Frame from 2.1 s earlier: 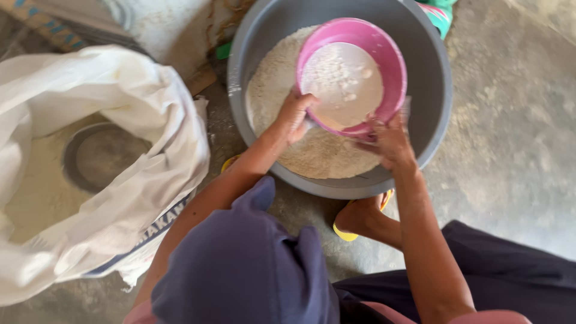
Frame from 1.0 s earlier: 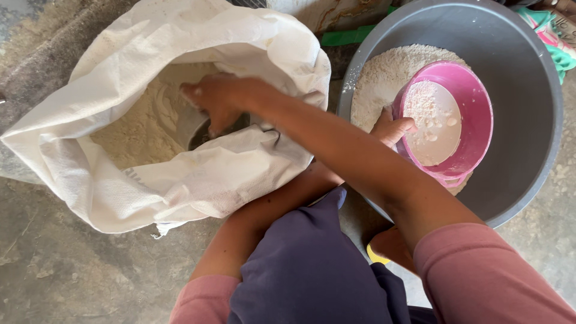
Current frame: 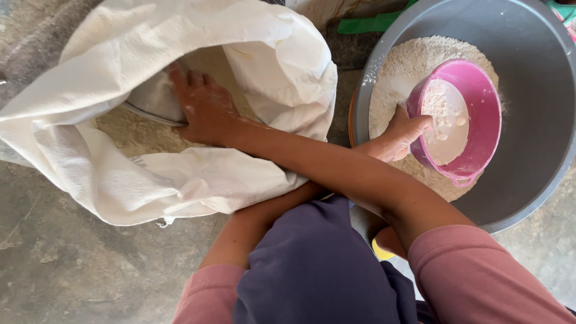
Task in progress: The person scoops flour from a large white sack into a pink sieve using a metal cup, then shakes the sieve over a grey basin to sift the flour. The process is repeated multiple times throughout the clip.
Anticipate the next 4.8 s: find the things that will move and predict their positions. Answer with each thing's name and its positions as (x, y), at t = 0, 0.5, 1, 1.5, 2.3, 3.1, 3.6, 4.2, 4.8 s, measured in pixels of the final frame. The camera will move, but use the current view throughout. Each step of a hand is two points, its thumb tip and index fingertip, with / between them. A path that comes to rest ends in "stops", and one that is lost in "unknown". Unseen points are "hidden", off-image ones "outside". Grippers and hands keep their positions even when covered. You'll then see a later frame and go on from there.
pink plastic sieve: (455, 120) (468, 108) (449, 76) (463, 81) (425, 87) (445, 93) (451, 73) (467, 61) (440, 80)
metal cup: (162, 97) (162, 138) (187, 46) (394, 45) (489, 78) (508, 62) (185, 58) (179, 48) (179, 48)
left hand: (370, 142)/(369, 128) (382, 131)/(380, 116) (378, 104)/(379, 89) (384, 70)/(391, 52) (391, 97)/(391, 81) (410, 93)/(411, 84) (410, 65)/(413, 58) (400, 51)/(395, 48) (392, 30)/(388, 45)
right hand: (175, 132)/(176, 68) (182, 157)/(187, 128) (229, 33)/(235, 24) (429, 87)/(431, 58) (564, 120)/(570, 92) outside (293, 50)/outside (456, 120)/(464, 114) (447, 133)/(453, 126)

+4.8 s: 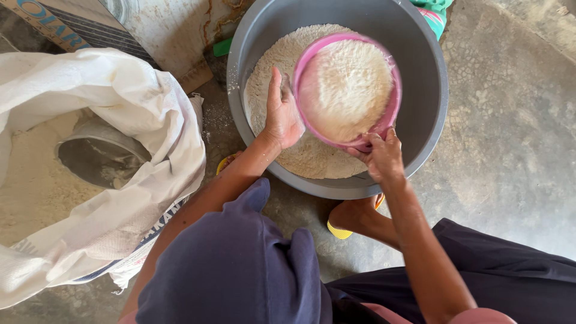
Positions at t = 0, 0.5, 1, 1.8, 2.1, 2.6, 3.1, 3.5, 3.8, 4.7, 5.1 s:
pink plastic sieve: (347, 90) (349, 84) (351, 77) (357, 64) (366, 57) (362, 51) (365, 53) (370, 51) (361, 54) (380, 41) (381, 33)
left hand: (270, 75)/(289, 77) (271, 62)/(293, 69) (275, 54)/(296, 62) (280, 47)/(308, 52) (277, 47)/(306, 50) (275, 46)/(306, 46) (273, 47)/(299, 47) (278, 45)/(298, 50) (282, 42)/(307, 45) (287, 35)/(309, 41) (288, 28)/(306, 40)
right hand: (372, 133)/(376, 125) (376, 127)/(378, 118) (379, 120)/(383, 109) (382, 108)/(388, 95) (384, 104)/(392, 94) (384, 97)/(394, 83) (383, 98)/(395, 82) (384, 98)/(396, 84) (383, 97)/(398, 79) (393, 92)/(405, 84) (390, 84)/(398, 75)

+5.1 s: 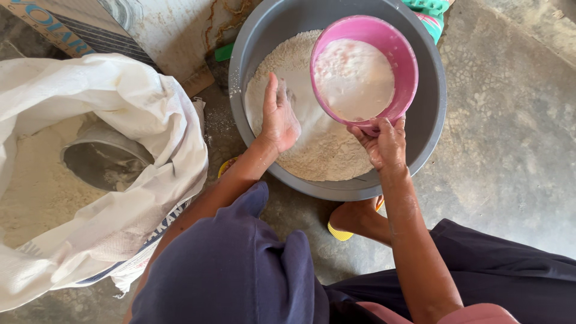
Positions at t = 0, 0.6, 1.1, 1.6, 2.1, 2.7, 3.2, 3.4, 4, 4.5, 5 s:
pink plastic sieve: (364, 71) (333, 90) (327, 103) (325, 104) (318, 107) (320, 101) (312, 99) (308, 97) (296, 89) (298, 92) (300, 89)
metal cup: (107, 157) (107, 157) (120, 189) (68, 189) (95, 207) (70, 217) (65, 167) (89, 158) (320, 71) (306, 69) (328, 55)
left hand: (268, 77)/(289, 79) (302, 112)/(296, 91) (301, 115)/(288, 95) (299, 123)/(288, 100) (292, 122)/(282, 99) (293, 123)/(282, 102) (287, 117)/(274, 95) (282, 117)/(273, 97) (268, 114)/(264, 99) stops
right hand: (373, 120)/(382, 110) (269, 101)/(265, 56) (127, 198)/(93, 192) (84, 173)/(43, 173) (117, 228)/(94, 183) (85, 198)/(107, 187) (99, 163)/(112, 144) (129, 158)/(147, 150) (338, 91)/(360, 53) (336, 75)/(347, 55) (330, 69)/(368, 48)

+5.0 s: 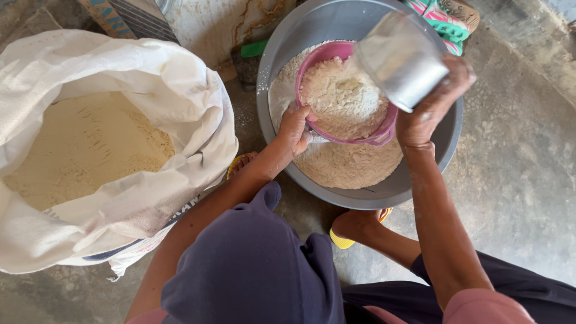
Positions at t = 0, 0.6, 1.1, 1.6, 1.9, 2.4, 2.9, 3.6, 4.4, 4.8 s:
pink plastic sieve: (347, 93) (347, 93) (347, 91) (346, 88) (360, 88) (371, 100) (375, 94) (367, 98) (384, 94) (373, 95)
metal cup: (401, 61) (422, 45) (114, 60) (103, 143) stops
left hand: (313, 114)/(311, 97) (313, 110)/(311, 98) (312, 100)/(313, 92) (312, 111)/(312, 93) (309, 100)/(308, 87) (287, 83)/(314, 86) (284, 81)/(311, 85) (286, 79)/(318, 81) (284, 81)/(314, 81) (282, 80)/(312, 79)
right hand: (392, 76)/(440, 60) (427, 79)/(460, 44) (184, 84)/(199, 25) (383, 113)/(406, 103) (377, 131)/(374, 128) (372, 146)/(382, 135) (378, 144)/(388, 130) (381, 143)/(390, 129) (385, 143)/(397, 131) (386, 144)/(402, 131)

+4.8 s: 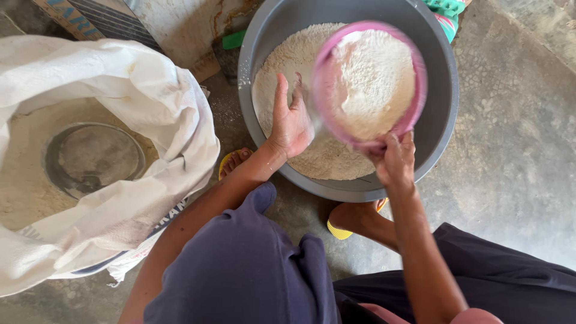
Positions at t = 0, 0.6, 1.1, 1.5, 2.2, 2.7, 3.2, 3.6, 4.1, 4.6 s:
pink plastic sieve: (370, 85) (363, 85) (356, 82) (387, 74) (368, 75) (366, 73) (360, 62) (360, 67) (358, 68) (344, 73)
left hand: (274, 80)/(305, 73) (279, 78)/(312, 69) (273, 79)/(307, 70) (271, 78)/(299, 71) (266, 76)/(302, 64) (264, 76)/(297, 66) (259, 68)/(294, 54) (260, 72)/(291, 62) (260, 72)/(291, 64) (267, 73)/(293, 67)
right hand: (387, 136)/(403, 120) (383, 133)/(398, 112) (379, 131)/(398, 111) (386, 131)/(402, 117) (381, 124)/(401, 106) (378, 123)/(399, 105) (375, 112)/(391, 97) (374, 116)/(392, 103) (375, 114)/(393, 99) (370, 117)/(386, 101)

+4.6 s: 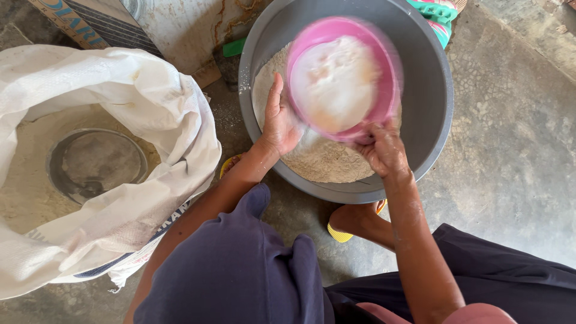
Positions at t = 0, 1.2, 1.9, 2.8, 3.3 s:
metal cup: (97, 168) (97, 168) (117, 172) (134, 167) (156, 171)
left hand: (271, 79)/(295, 74) (306, 103)/(304, 85) (318, 104)/(310, 84) (322, 102)/(316, 82) (320, 103)/(312, 85)
right hand: (371, 121)/(386, 105) (368, 115)/(403, 91) (124, 164)/(92, 126) (141, 151)/(104, 150) (165, 167)/(132, 150)

